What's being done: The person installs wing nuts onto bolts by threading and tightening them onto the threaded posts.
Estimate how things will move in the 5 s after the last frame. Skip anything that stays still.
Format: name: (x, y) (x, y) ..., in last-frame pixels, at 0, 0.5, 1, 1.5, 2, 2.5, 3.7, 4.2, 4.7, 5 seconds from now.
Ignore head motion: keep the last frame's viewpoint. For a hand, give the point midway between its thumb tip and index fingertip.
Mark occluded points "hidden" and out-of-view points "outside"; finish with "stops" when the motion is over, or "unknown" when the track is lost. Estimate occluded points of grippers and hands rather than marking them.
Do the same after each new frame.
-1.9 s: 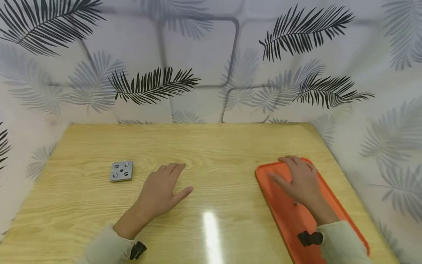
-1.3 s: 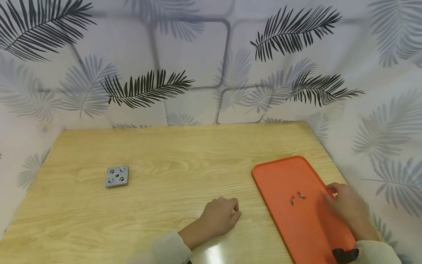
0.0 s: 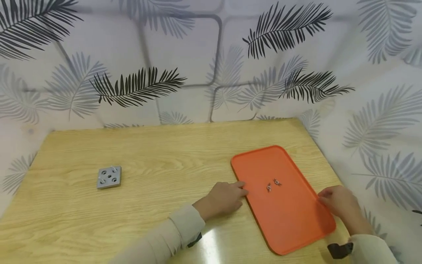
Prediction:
orange plastic tray: (281, 195) (245, 178) (217, 172) (206, 170) stops
square metal plate with bolts: (109, 177) (109, 177) (109, 177) (109, 177) (109, 177) (113, 175) (147, 179) (148, 179) (150, 179) (153, 180)
small metal wing nut: (278, 183) (278, 183) (278, 183) (278, 183) (278, 183) (278, 183) (196, 163) (194, 162) (194, 162) (175, 164)
left hand: (243, 193) (213, 176) (188, 166) (166, 161) (116, 173) (119, 173) (150, 176) (153, 176) (155, 177) (156, 177)
right hand: (312, 192) (277, 180) (250, 176) (240, 171) (218, 162) (213, 159) (208, 156) (206, 157) (206, 157) (194, 159)

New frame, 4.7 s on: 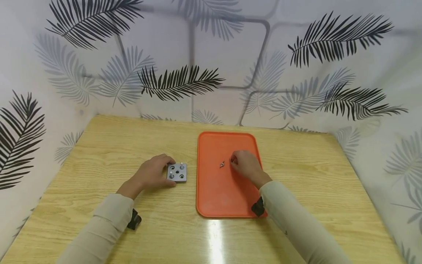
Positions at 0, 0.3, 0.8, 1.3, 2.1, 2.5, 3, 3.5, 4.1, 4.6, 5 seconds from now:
small metal wing nut: (232, 161) (220, 159) (190, 161) (183, 163) stops
right hand: (231, 159) (219, 159) (193, 160) (187, 161) (186, 162) (184, 160) (187, 161) (188, 161) (191, 158) (188, 161) (188, 162)

